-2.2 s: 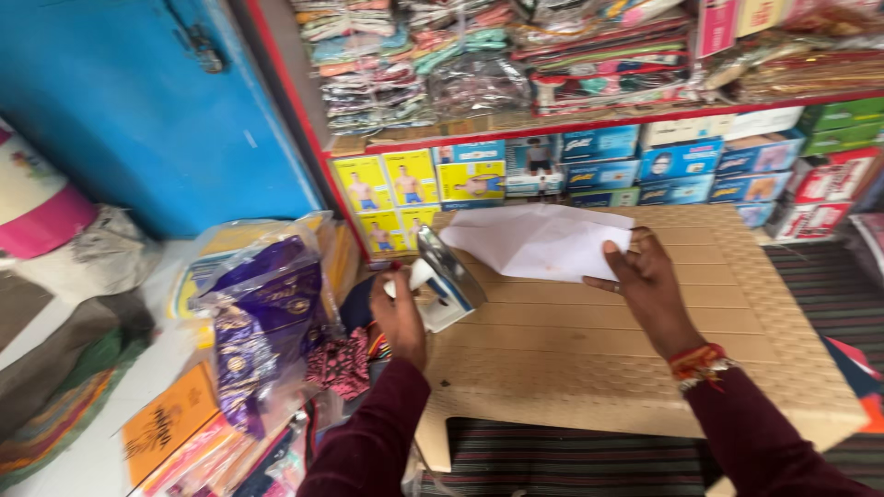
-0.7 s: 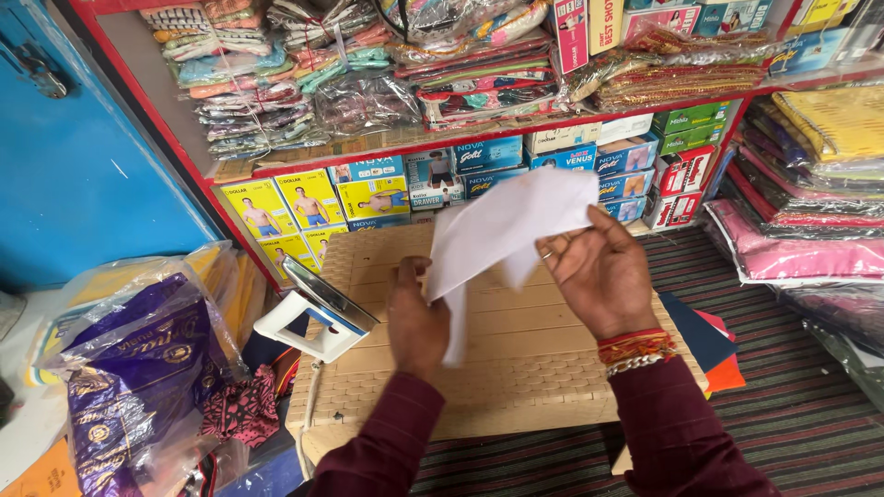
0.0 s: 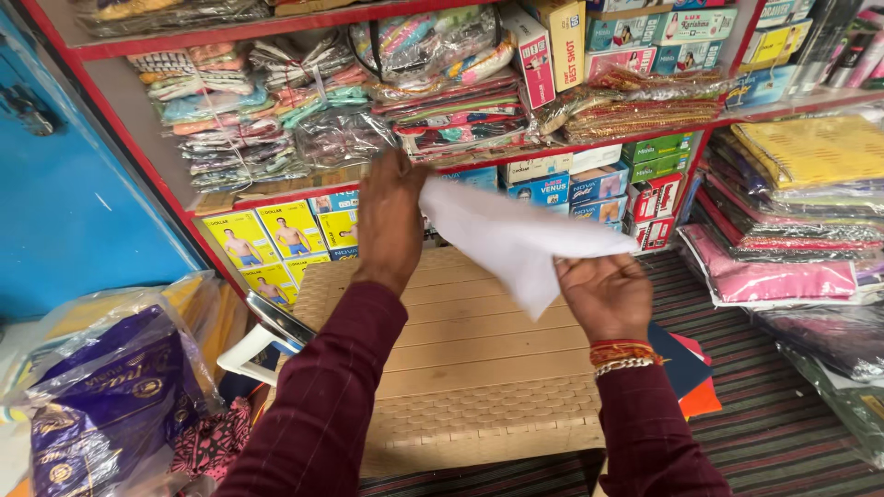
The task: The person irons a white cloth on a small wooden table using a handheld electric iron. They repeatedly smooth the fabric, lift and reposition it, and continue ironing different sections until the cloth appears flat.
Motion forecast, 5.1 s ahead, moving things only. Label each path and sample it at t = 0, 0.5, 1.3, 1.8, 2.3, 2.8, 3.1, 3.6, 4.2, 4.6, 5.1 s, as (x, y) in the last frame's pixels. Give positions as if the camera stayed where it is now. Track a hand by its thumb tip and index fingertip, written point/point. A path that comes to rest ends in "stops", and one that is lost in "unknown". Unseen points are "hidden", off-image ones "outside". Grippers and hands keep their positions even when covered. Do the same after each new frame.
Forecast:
white cloth: (514, 240) (479, 304) (481, 358) (477, 350) stops
white electric iron: (269, 342) (269, 342) (269, 342) (269, 342) (269, 342) (269, 342) (269, 342) (292, 332) (426, 391) (440, 358) (391, 367)
left hand: (408, 204)/(426, 177) (396, 356)/(422, 346) (386, 419)/(414, 388) (474, 395)/(457, 339) (471, 387)/(457, 334) (334, 289)/(272, 263) (287, 316)/(224, 293) (290, 314)/(291, 312) (451, 344)/(429, 342) (454, 313)/(430, 314) (403, 320)/(376, 325)
right hand: (616, 243)/(596, 218) (602, 326)/(583, 325) (575, 292)/(589, 291) (467, 361)/(471, 323) (466, 354)/(467, 313) (443, 358)/(455, 315) (430, 359)/(441, 316) (430, 360)/(439, 320) (486, 333)/(490, 306) (484, 338)/(482, 311) (462, 354)/(474, 314)

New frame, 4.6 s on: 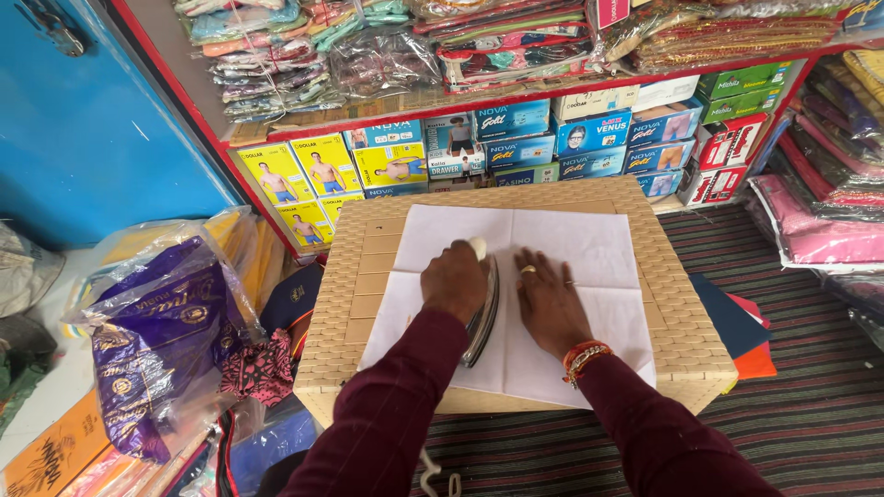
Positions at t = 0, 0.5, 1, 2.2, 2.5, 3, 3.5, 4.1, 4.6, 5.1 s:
white electric iron: (474, 304) (423, 310) (400, 317) (497, 270) (494, 252) (490, 256) (461, 275) (424, 284) (416, 249) (417, 244)
left hand: (490, 257)/(464, 258) (435, 263)/(407, 267) (411, 265)/(383, 271) (512, 233)/(486, 232) (507, 213)/(486, 213) (503, 220)/(477, 221) (472, 242)/(448, 243) (435, 244)/(407, 245) (423, 212)/(399, 215) (426, 205)/(403, 208)
right hand: (520, 286)/(519, 257) (496, 301)/(510, 260) (497, 300)/(511, 260) (525, 281)/(533, 251) (525, 281)/(534, 250) (522, 265)/(525, 234) (504, 266)/(517, 240) (499, 268)/(510, 242) stops

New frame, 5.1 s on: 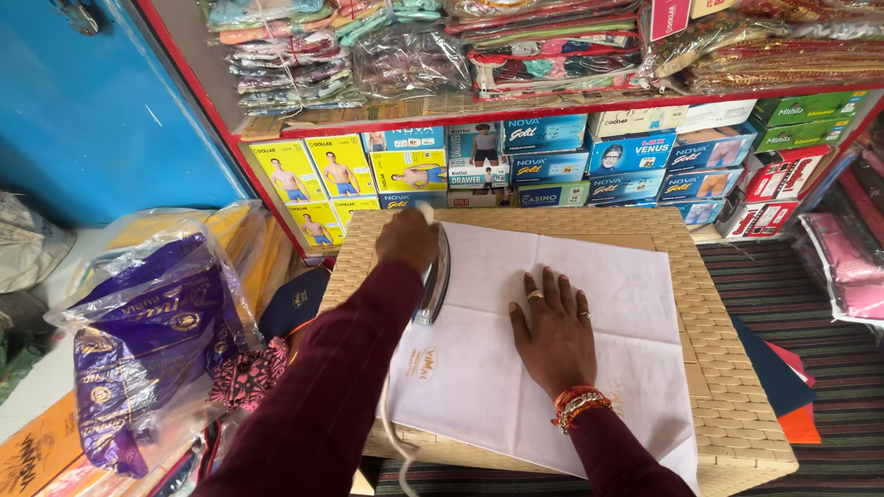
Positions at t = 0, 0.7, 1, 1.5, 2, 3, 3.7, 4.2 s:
white electric iron: (428, 269) (410, 351) (408, 316) (414, 343) (437, 376) (502, 400) (478, 389) (470, 397)
left hand: (442, 222)/(417, 223) (428, 298)/(396, 299) (425, 264)/(397, 264) (435, 291)/(403, 288) (465, 331)/(435, 323) (535, 350)/(500, 340) (502, 343)/(472, 332) (494, 348)/(466, 340)
right hand: (516, 305)/(532, 274) (515, 333)/(533, 291) (541, 353)/(555, 305) (543, 352)/(557, 308) (610, 383)/(619, 328) stops

